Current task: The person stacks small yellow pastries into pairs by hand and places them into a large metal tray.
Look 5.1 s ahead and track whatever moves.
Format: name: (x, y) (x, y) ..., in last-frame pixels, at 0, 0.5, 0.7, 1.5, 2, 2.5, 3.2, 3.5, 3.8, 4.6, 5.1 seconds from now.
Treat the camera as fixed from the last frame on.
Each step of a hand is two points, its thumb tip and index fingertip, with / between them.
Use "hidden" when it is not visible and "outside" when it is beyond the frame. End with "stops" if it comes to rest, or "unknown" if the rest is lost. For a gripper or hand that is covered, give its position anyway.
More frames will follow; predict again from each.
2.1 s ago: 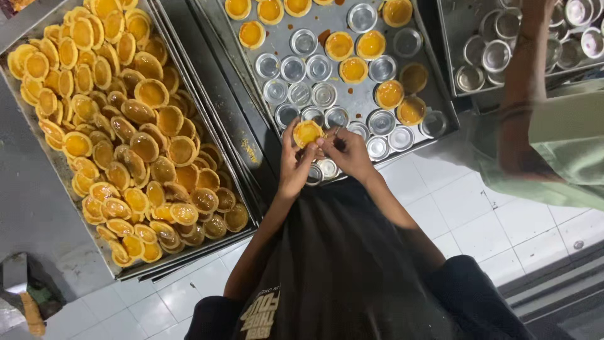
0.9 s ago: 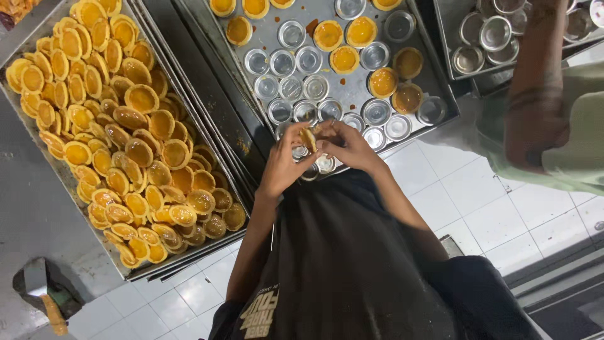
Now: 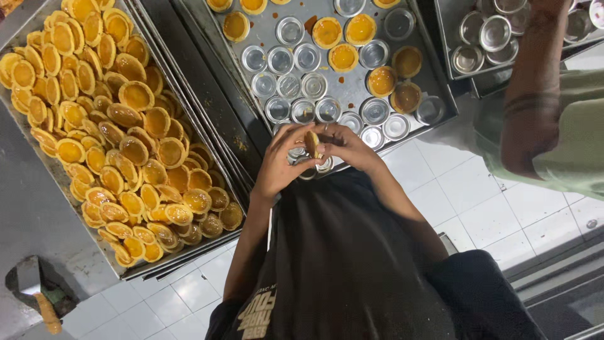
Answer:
small yellow pastry: (312, 144) (301, 142) (306, 145) (314, 143) (319, 136) (311, 137) (311, 141) (307, 137) (280, 137) (296, 111) (300, 114)
small yellow pastry: (381, 80) (381, 80) (377, 79) (410, 98) (337, 129) (318, 135) (318, 140) (322, 136) (324, 134) (327, 128) (326, 129)
small yellow pastry: (406, 96) (406, 96) (406, 96) (406, 96) (406, 96) (406, 96) (406, 96) (406, 96) (387, 107) (397, 97) (390, 95)
small round metal tart tin: (381, 82) (390, 88) (394, 90) (407, 99) (339, 129) (315, 135) (315, 140) (316, 136) (315, 130) hidden hidden
left hand: (322, 166)/(314, 128) (314, 164)/(301, 130) (315, 167)/(306, 134) (324, 162)/(315, 129) (328, 155)/(317, 126) (319, 155)/(309, 126) (321, 160)/(311, 130) (316, 152)/(302, 123) (294, 152)/(274, 125) (339, 139)/(331, 111) (390, 103)/(391, 83)
right hand: (313, 150)/(306, 135) (363, 98)/(387, 74) (365, 94)/(391, 68) (400, 115)/(420, 89) (331, 151)/(338, 122) (316, 150)/(315, 127) (316, 158)/(317, 131) (327, 150)/(327, 124) (377, 125)/(384, 90) (381, 115)/(411, 89) (378, 115)/(403, 90)

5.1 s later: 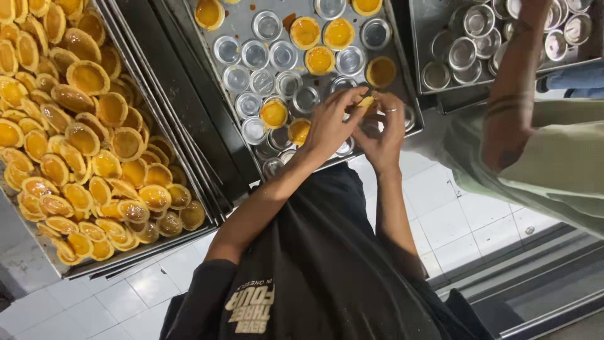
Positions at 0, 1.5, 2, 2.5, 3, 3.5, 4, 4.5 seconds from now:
small yellow pastry: (365, 103) (376, 118) (375, 121) (373, 122) (372, 119) (364, 121) (360, 119) (385, 120)
left hand: (365, 112)/(367, 92) (372, 125)/(381, 101) (371, 125)/(380, 103) (365, 123)/(375, 98) (362, 123)/(369, 102) (357, 122)/(366, 108) (349, 123)/(358, 105) (323, 77)/(328, 52)
right hand: (352, 123)/(378, 101) (365, 130)/(391, 111) (362, 130)/(388, 121) (359, 137)/(385, 122) (354, 132)/(383, 117) (350, 141)/(373, 111) (347, 134)/(369, 111) (368, 124)/(386, 113)

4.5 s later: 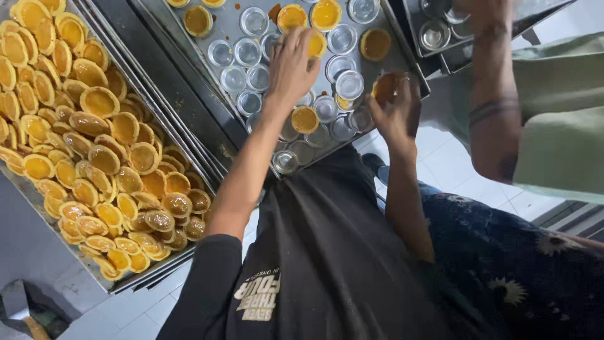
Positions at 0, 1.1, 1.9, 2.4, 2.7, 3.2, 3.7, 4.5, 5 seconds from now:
small yellow pastry: (385, 89) (372, 64) (366, 66) stops
small yellow pastry: (376, 44) (368, 61) (348, 32) (335, 12) (337, 8) (339, 0) (338, 7) (337, 14) (338, 15)
small yellow pastry: (314, 44) (293, 16) (297, 46) (273, 37) (272, 61) (194, 9) (198, 16) (196, 17) (202, 26)
small yellow pastry: (293, 19) (297, 18) (301, 45) (274, 37) (273, 61) (195, 10) (199, 17) (197, 17) (203, 26)
small yellow pastry: (326, 13) (326, 13) (334, 12) (340, 11) hidden hidden hidden hidden hidden
left hand: (317, 60)/(317, 33) (298, 26)/outside (308, 62)/(298, 31) (273, 31)/(289, 17) (276, 55)/(282, 47) (216, 10)/outside (219, 22)/outside (223, 15)/(204, 2) (229, 24)/(213, 7)
right hand: (368, 96)/(386, 82) (362, 76)/(378, 51) unknown

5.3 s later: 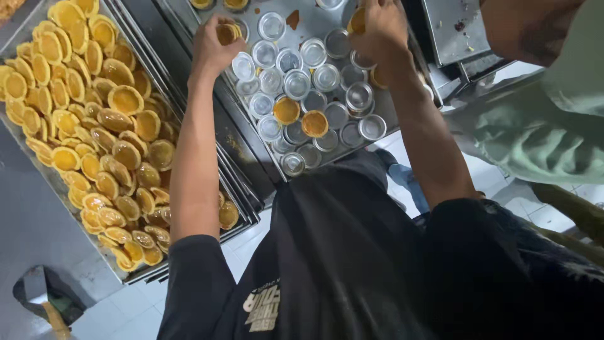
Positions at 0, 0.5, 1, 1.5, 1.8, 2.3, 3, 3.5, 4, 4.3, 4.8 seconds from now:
small yellow pastry: (227, 33) (227, 35) (227, 37) (228, 34) (230, 37) (229, 36) (229, 38) (230, 32) (232, 32) (230, 6) outside
small yellow pastry: (227, 33) (227, 35) (227, 37) (228, 34) (230, 37) (229, 36) (229, 38) (230, 32) (232, 32) (230, 6) hidden
left hand: (250, 35)/(238, 20) (252, 36)/(239, 18) (251, 40)/(240, 22) (249, 40)/(239, 26) (249, 45)/(239, 25) (246, 47)/(235, 31) (249, 49)/(236, 32) (249, 45)/(237, 26) (249, 44)/(237, 22) (248, 20)/outside outside
right hand: (347, 41)/(364, 2) (353, 37)/(363, 17) unknown

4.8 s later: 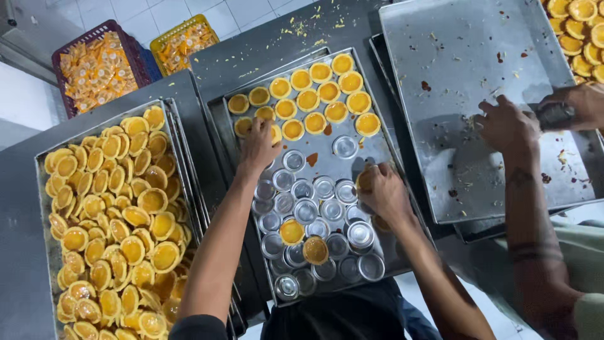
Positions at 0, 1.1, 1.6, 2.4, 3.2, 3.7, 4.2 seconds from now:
small yellow pastry: (363, 181) (364, 189) (358, 197) (340, 210) (320, 223) (315, 222) (312, 228)
small yellow pastry: (274, 134) (255, 154) (272, 145) (266, 147) (291, 230) (281, 248) (284, 248)
small yellow pastry: (293, 129) (280, 166) (278, 172) stops
left hand: (281, 146)/(276, 126) (274, 166)/(263, 148) (285, 156)/(271, 141) (278, 158)/(269, 142) (309, 243)/(308, 222) (300, 250)/(296, 243) (298, 246)/(297, 242)
right hand: (360, 198)/(368, 174) (354, 202)/(371, 182) (350, 214)/(360, 194) (328, 233)/(343, 212) (319, 245)/(320, 216) (304, 245)/(313, 214) (306, 249)/(308, 212)

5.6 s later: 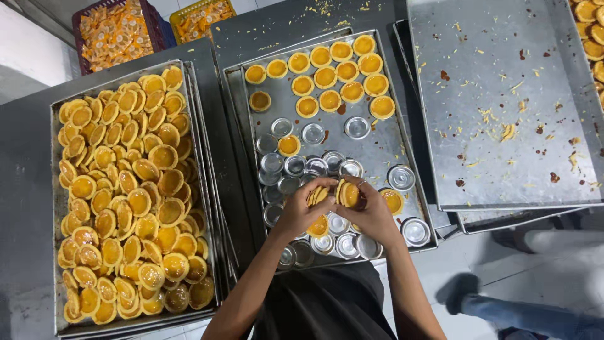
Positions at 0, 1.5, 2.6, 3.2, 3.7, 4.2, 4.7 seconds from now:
small yellow pastry: (348, 195) (397, 177) (376, 109) (373, 130) (372, 134) (368, 87) (365, 104)
small yellow pastry: (318, 195) (307, 188) (291, 139) (295, 140) (303, 143) (302, 114) (307, 109)
small yellow pastry: (289, 145) (289, 145) hidden (302, 144) (303, 142) (302, 113) (308, 108)
small yellow pastry: (382, 108) (382, 108) (377, 107) (373, 131) (372, 134) hidden hidden
left hand: (335, 203)/(336, 187) (318, 190)/(315, 178) (301, 150)/(288, 134) (306, 151)/(300, 135) (312, 158)/(307, 139) (315, 126)/(304, 108) (315, 118)/(311, 93)
right hand: (331, 214)/(343, 184) (405, 184)/(398, 170) (377, 126)/(379, 107) (374, 144)/(380, 127) (373, 148)/(376, 126) (372, 105)/(374, 78) (369, 118)/(375, 98)

